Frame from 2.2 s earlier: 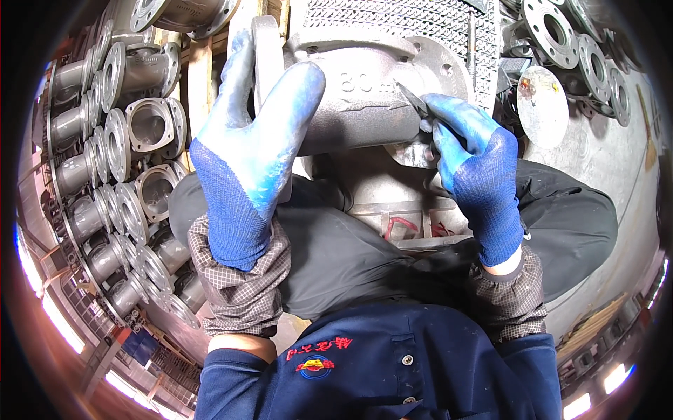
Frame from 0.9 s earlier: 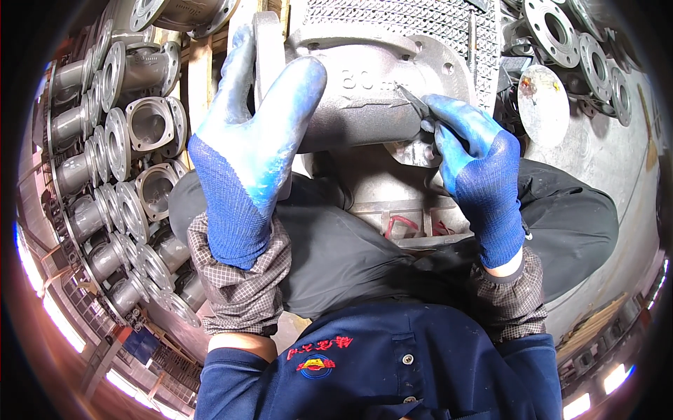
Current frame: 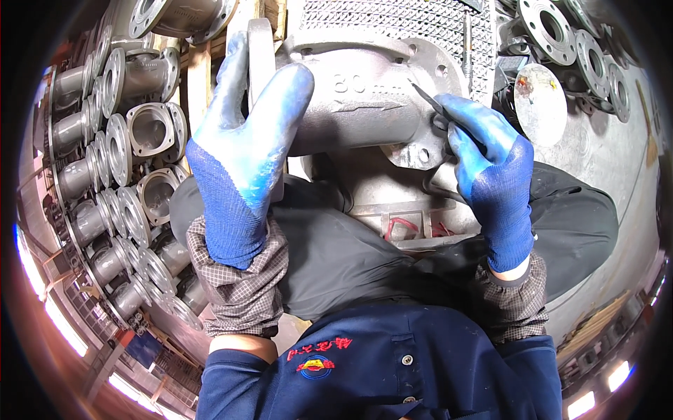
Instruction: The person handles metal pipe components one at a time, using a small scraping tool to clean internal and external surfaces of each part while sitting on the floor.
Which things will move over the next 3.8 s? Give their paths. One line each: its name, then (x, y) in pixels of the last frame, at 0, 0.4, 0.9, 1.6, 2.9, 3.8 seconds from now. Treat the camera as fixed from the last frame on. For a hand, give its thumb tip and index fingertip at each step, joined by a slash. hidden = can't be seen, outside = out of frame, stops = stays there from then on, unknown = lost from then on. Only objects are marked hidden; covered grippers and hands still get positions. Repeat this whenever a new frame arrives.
thin metal scraping tool: (446, 115) (440, 130) (439, 134) (445, 129) (468, 113) (433, 131)
left hand: (302, 91)/(268, 40) (283, 82)/(232, 42) (287, 92)/(236, 56) (292, 90)/(243, 57) (286, 90)/(246, 52) (305, 88)/(249, 44)
right hand: (462, 128)/(449, 101) (455, 139)/(439, 113) (450, 140)/(434, 117) (456, 135)/(441, 108) (484, 129)/(470, 100) (446, 141)/(432, 115)

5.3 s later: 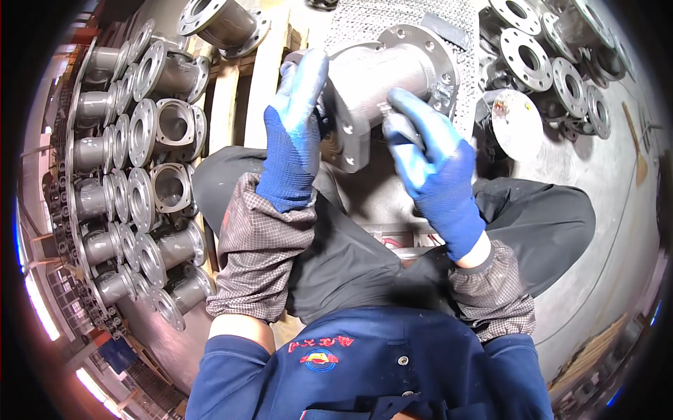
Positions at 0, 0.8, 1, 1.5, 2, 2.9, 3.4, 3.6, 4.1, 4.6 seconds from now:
grey flanged valve body marked 80mm: (376, 86) (385, 68) (390, 73) (422, 107) (418, 73) (408, 66) (416, 71) (406, 54) (334, 64) (233, 90)
thin metal scraping tool: (405, 124) (462, 70) hidden hidden hidden (463, 83) (526, 75) (481, 86) (421, 56) (454, 44)
left hand: (318, 89)/(326, 58) (283, 1)/outside (349, 23)/(358, 11) (356, 42)/(366, 30) (377, 37)/(377, 23) (388, 23)/(399, 33) (373, 32)/(383, 33) (343, 19)/(357, 25) (276, 65)/(299, 54) (309, 42)/(334, 48)
right hand: (398, 124)/(403, 88) (449, 64)/(458, 54) (465, 71)/(469, 54) (475, 78)/(474, 69) (465, 76)/(464, 77) (444, 78)/(439, 61) (521, 56)/(508, 52) (467, 82)/(461, 87) (392, 50)/(389, 54) (431, 36)/(417, 42)

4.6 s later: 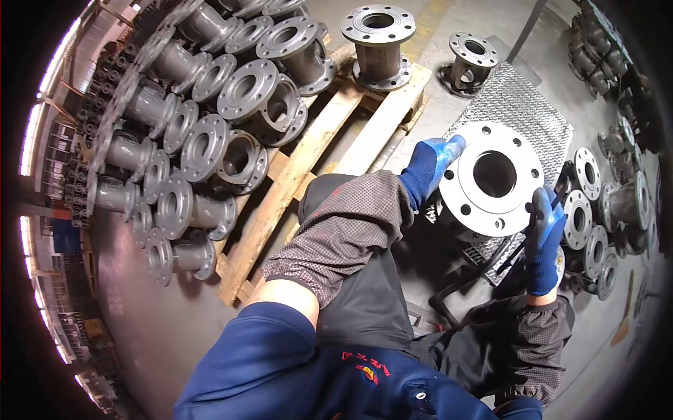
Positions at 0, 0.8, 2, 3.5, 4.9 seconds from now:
grey flanged valve body marked 80mm: (486, 189) (347, 94) (351, 89) stops
thin metal scraping tool: (551, 205) (408, 94) hidden (488, 356) (582, 379)
grey flanged valve body with arrow: (589, 254) (589, 254) (589, 254) (589, 254) (577, 236)
left hand: (462, 135)/(470, 150) (301, 85)/(303, 92) (465, 316)/(476, 307) (413, 287)/(412, 280) (572, 258)/(589, 248)
right hand: (542, 192)/(529, 186) (393, 91)/(389, 91) (459, 317)/(483, 303) (488, 335)/(499, 330) (593, 373)/(597, 350)

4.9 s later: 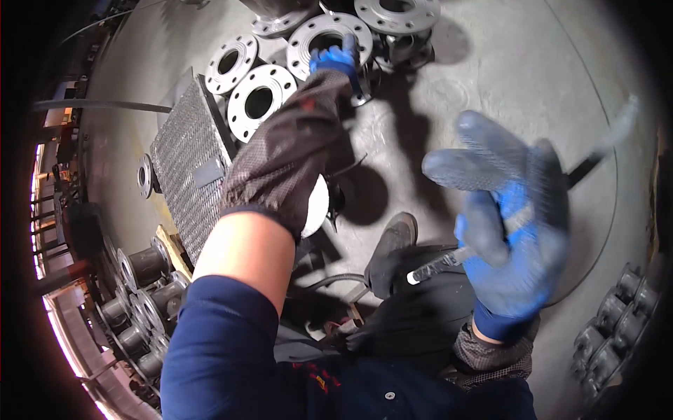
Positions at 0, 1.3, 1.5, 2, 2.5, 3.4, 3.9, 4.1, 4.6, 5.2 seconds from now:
thin metal scraping tool: (523, 215) (531, 162) (532, 156) (292, 182) (184, 203) (215, 203) (180, 256) (177, 283) (173, 304) (199, 263)
grey flanged valve body with arrow: (331, 55) (439, 169) (425, 192) (228, 290) (205, 264) (218, 267) (206, 288) (206, 301) (209, 320) (198, 300)
left hand: (355, 71)/(348, 37) (397, 167)/(398, 173) (361, 191)/(375, 211) (168, 305)/(195, 302) (178, 304)/(190, 292) (175, 289)/(178, 276) (176, 298)/(186, 286) (185, 308)/(196, 299) (188, 324)/(181, 310) (177, 303)/(168, 287)
right hand: (550, 147)/(473, 119) (477, 121)/(471, 135) (494, 142)/(485, 137) (194, 295)/(171, 242) (183, 219)/(188, 214) (213, 219)/(225, 214) (192, 259)/(179, 259) (185, 288)/(176, 271) (179, 305)/(174, 295) (185, 265)/(190, 239)

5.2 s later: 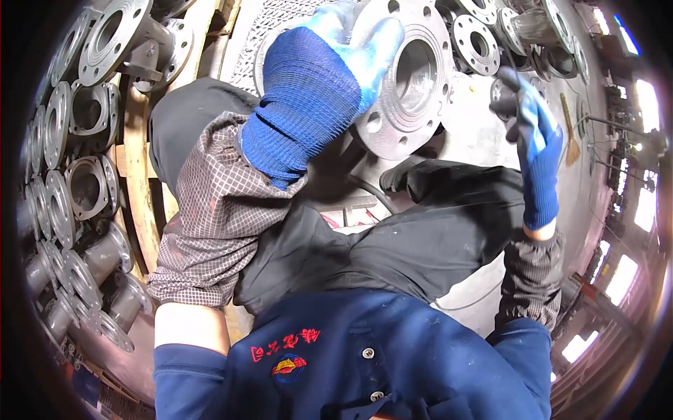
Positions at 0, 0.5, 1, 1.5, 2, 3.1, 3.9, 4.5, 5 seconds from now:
thin metal scraping tool: (517, 105) (505, 112) (510, 113) (512, 117) (516, 124) (390, 50) (386, 69) (392, 71) (406, 52)
grey flanged valve body with arrow: (357, 76) (363, 67) (364, 73) (365, 74) (366, 73) (312, 62) (288, 62) (284, 78) (307, 64)
left hand: (415, 58)/(417, 30) (442, 52)/(442, 26) (458, 65)/(456, 38) (464, 68)/(460, 42) (465, 58)/(451, 27) (315, 74)/(271, 3) (228, 114)/(194, 50) (226, 110)/(203, 64) (271, 64)/(246, 12)
right hand: (521, 95)/(508, 78) (516, 121)/(500, 93) (512, 113)/(496, 100) (513, 109)/(500, 98) (516, 123)/(497, 110) (361, 40)/(353, 15) (374, 69)/(358, 65) (375, 69)/(354, 64) (396, 42)/(376, 48)

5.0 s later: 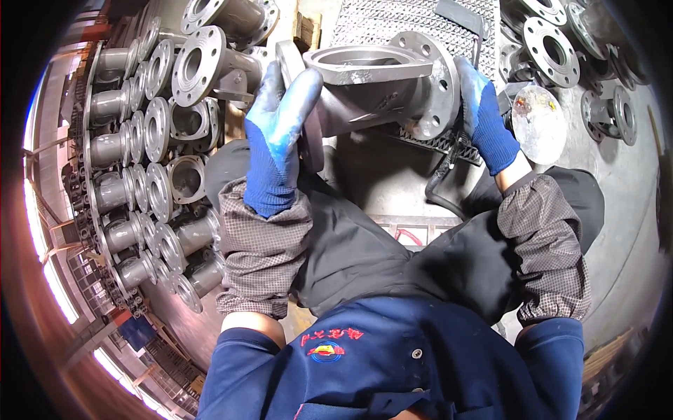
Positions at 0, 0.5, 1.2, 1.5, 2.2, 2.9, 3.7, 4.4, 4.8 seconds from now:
thin metal scraping tool: (473, 69) (472, 81) (505, 80) (469, 90) (444, 97) (447, 87) (443, 87) (435, 96) (433, 96)
grey flanged valve body with arrow: (370, 92) (372, 81) (386, 98) (392, 97) (396, 91) stops
left hand: (326, 101)/(299, 57) (310, 77)/(314, 50) (357, 87)/(304, 57) (366, 85)/(312, 48) (377, 79)/(314, 44) (378, 81)/(314, 46) (377, 81)/(311, 45) (377, 80)/(314, 51) (378, 81)/(314, 49)
right hand: (461, 61)/(444, 68) (465, 79)/(449, 80) (506, 70)/(494, 58) (464, 97)/(457, 68) (450, 108)/(437, 71) (451, 102)/(437, 66) (454, 98)/(433, 60) (448, 107)/(432, 77) (444, 109)/(429, 78)

